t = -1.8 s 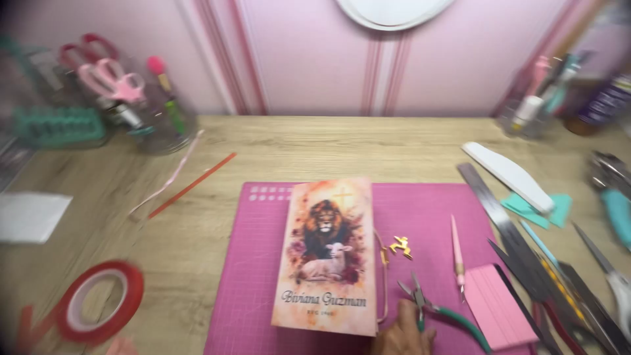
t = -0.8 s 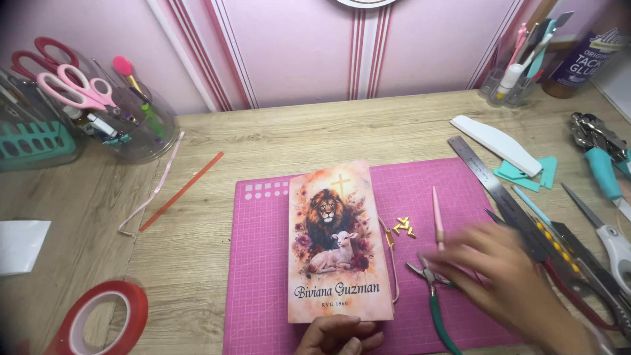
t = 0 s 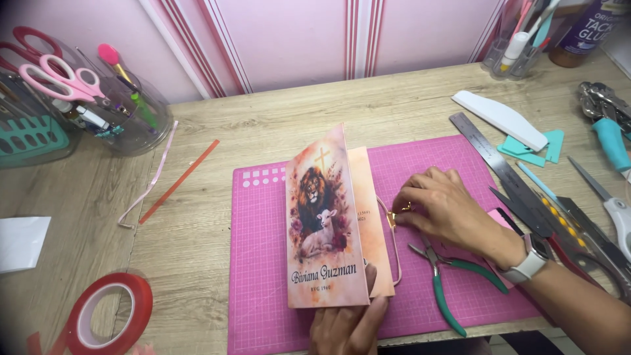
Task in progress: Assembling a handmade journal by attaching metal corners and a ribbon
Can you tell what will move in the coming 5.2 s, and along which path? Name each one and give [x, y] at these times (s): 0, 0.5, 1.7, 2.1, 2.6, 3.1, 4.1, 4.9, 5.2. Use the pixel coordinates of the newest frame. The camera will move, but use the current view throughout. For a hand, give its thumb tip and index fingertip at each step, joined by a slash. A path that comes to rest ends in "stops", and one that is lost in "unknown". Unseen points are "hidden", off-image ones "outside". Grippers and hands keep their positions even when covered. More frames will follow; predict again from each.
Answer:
green-handled pliers: [435, 260] [435, 260] [435, 260] [435, 260] [435, 260] [435, 260] [435, 260] [456, 279] [464, 295]
gold metal corner protector: hidden hidden [399, 306] [400, 300] [412, 315] [399, 305] [394, 299] [386, 298] [380, 297]
left hand: [373, 305]/[379, 304] [397, 308]/[395, 302] [374, 290]/[365, 257] [374, 290]/[364, 256] [372, 290]/[363, 258] [373, 290]/[363, 257] [389, 298]/[368, 261] [391, 300]/[367, 270] [380, 298]/[365, 271]
right hand: [396, 226]/[394, 209] [394, 228]/[400, 215] [398, 309]/[410, 297] [397, 307]/[405, 295] [442, 345]/[418, 318] [427, 342]/[411, 298] [416, 310]/[446, 266] [463, 301]/[459, 271] [460, 317]/[474, 309]

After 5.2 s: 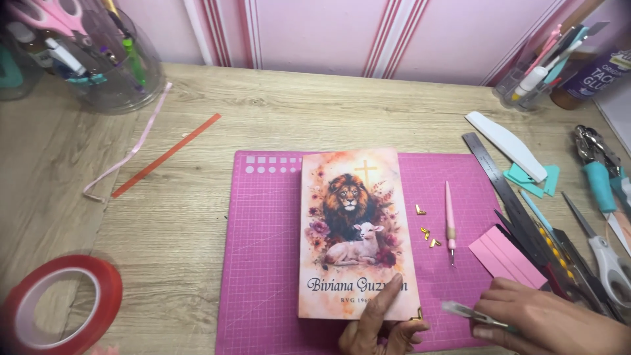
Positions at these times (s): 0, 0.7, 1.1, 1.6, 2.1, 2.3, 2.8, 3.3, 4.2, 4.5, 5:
green-handled pliers: [477, 316] [457, 314] [456, 312] [452, 318] [452, 317] [454, 313] [457, 312] [458, 317] [448, 319] [452, 318] [453, 310]
left hand: [418, 317]/[400, 284] [423, 316]/[399, 283] [421, 314]/[398, 283] [415, 313]/[395, 280] [413, 311]/[396, 282] [415, 312]/[396, 281] [426, 316]/[396, 281] [418, 313]/[397, 282] [422, 319]/[395, 278] [428, 325]/[394, 280] [426, 318]/[396, 283]
right hand: [475, 338]/[485, 330] [459, 330]/[492, 323] [461, 329]/[494, 325] [458, 334]/[486, 326] [469, 329]/[484, 324] [457, 331]/[487, 324] [459, 327]/[495, 320] [455, 333]/[487, 325] [463, 330]/[478, 329] [448, 333]/[484, 330] [456, 323]/[490, 323]

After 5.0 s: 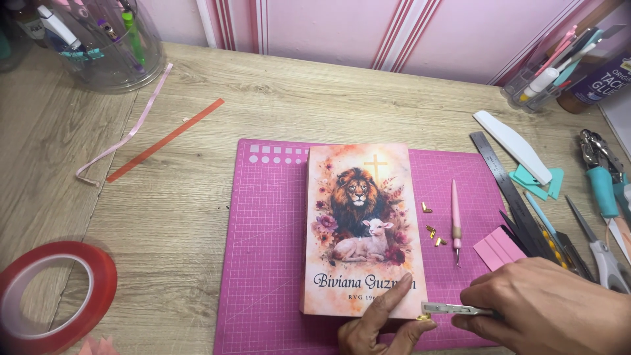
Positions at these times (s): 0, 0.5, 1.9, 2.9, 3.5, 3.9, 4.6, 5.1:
book with lion and lamb cover: [364, 229] [362, 229] [367, 230] [330, 248] [328, 251] [327, 249] [325, 245] [319, 246]
green-handled pliers: [460, 310] [476, 296] [475, 288] stops
gold metal corner protector: [424, 316] [426, 315] [428, 317] [227, 300] [218, 277] [216, 278] [213, 279] [210, 280]
gold metal corner protector: [426, 208] [426, 208] [426, 208] [426, 208] [423, 208] [427, 205] [417, 317] [411, 311]
left hand: [435, 318]/[406, 281] [428, 316]/[408, 284] [413, 314]/[405, 275] [249, 198]/[237, 188] [351, 322]/[338, 305] unknown
right hand: [462, 323]/[496, 324] [473, 315]/[491, 308] [466, 240]/[448, 266] [410, 254]/[423, 269] [428, 223]/[425, 212] [433, 217]/[438, 215] [434, 326]/[440, 317] [424, 318]/[447, 293]

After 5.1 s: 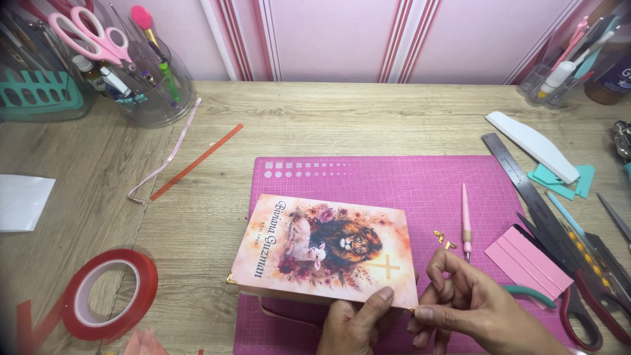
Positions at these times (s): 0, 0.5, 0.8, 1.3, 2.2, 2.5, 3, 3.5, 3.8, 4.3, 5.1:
green-handled pliers: [493, 290] [493, 290] [493, 290] [493, 290] [488, 296] [487, 286] [472, 315] [452, 307] stops
gold metal corner protector: [412, 311] [412, 305] [410, 305] [409, 299] [413, 294] [419, 290] [418, 293] [409, 290] [407, 287] [404, 288] [404, 292]
left hand: [389, 292]/[372, 336] [387, 292]/[373, 321] [388, 292]/[385, 305] [389, 290]/[396, 290] [402, 301]/[374, 295] [409, 297]/[398, 280] [425, 299]/[400, 273] [420, 294]/[403, 275] [419, 294]/[402, 275] [413, 290]/[402, 277] [414, 298]/[400, 278]
right hand: [417, 314]/[441, 292] [422, 323]/[432, 306] [415, 314]/[422, 303] [420, 312]/[439, 301] [473, 331]/[476, 328] [477, 317]/[462, 306] [468, 333]/[479, 334] [448, 326]/[486, 328] [441, 323]/[481, 327] stops

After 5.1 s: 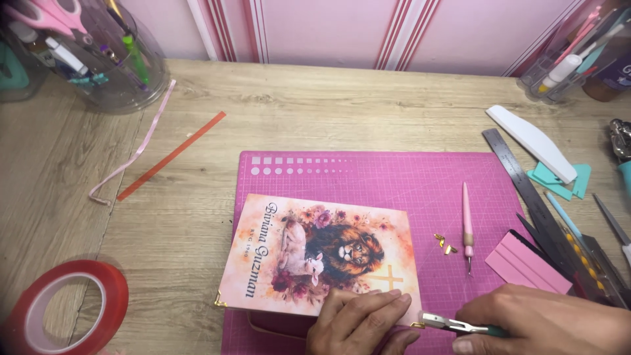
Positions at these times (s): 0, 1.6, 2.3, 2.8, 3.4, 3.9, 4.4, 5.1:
book with lion and lamb cover: [321, 256] [336, 273] [324, 279] [325, 277] [328, 279] [331, 278] [333, 275] [340, 272]
green-handled pliers: [457, 325] [460, 336] [450, 351] [446, 345] [449, 347] [448, 348] [488, 354] [500, 320]
gold metal corner protector: [220, 302] [239, 336] [233, 342] [233, 339] [236, 341] stops
gold metal corner protector: [418, 324] [436, 308] [434, 305] [434, 304] [435, 306] [434, 308] [435, 309] [431, 313]
left hand: [424, 323]/[408, 300] [398, 309]/[415, 292] [426, 319]/[407, 299] [424, 317]/[405, 299] [426, 322]/[406, 303] [427, 320]/[409, 306] [449, 323]/[418, 301] [447, 316]/[421, 300]
right hand: [448, 347]/[489, 348] outside outside outside outside outside outside/[445, 346] [465, 332]/[510, 325]

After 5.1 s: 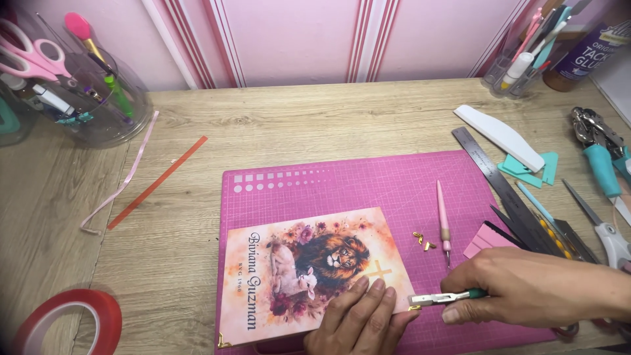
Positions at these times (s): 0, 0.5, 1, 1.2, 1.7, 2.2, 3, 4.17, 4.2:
book with lion and lamb cover: [314, 271] [313, 272] [314, 272] [313, 272] [318, 281] [319, 289] [315, 278] [353, 267] [355, 265]
green-handled pliers: [449, 297] [446, 295] [444, 305] [441, 306] [470, 292] [501, 343] stops
gold metal corner protector: [222, 342] [222, 344] [222, 343] [222, 343] [223, 350] [217, 354] [222, 348] outside outside
gold metal corner protector: [414, 307] [414, 306] [412, 305] [412, 304] [414, 304] [417, 292] [409, 302] [383, 141] [382, 137]
left hand: [418, 304]/[393, 292] [415, 305]/[392, 292] [407, 305]/[391, 290] [406, 304]/[390, 290] [361, 328]/[375, 305] outside/[199, 291] [326, 270]/[291, 259] [325, 232]/[347, 220] [325, 232]/[346, 228]
right hand: [442, 320]/[482, 308] [437, 330]/[480, 306] [439, 329]/[472, 316] [445, 317]/[467, 316] [461, 306]/[462, 272] [457, 308]/[442, 263] [381, 330]/[399, 253] [392, 296]/[359, 261] [392, 295]/[363, 260]

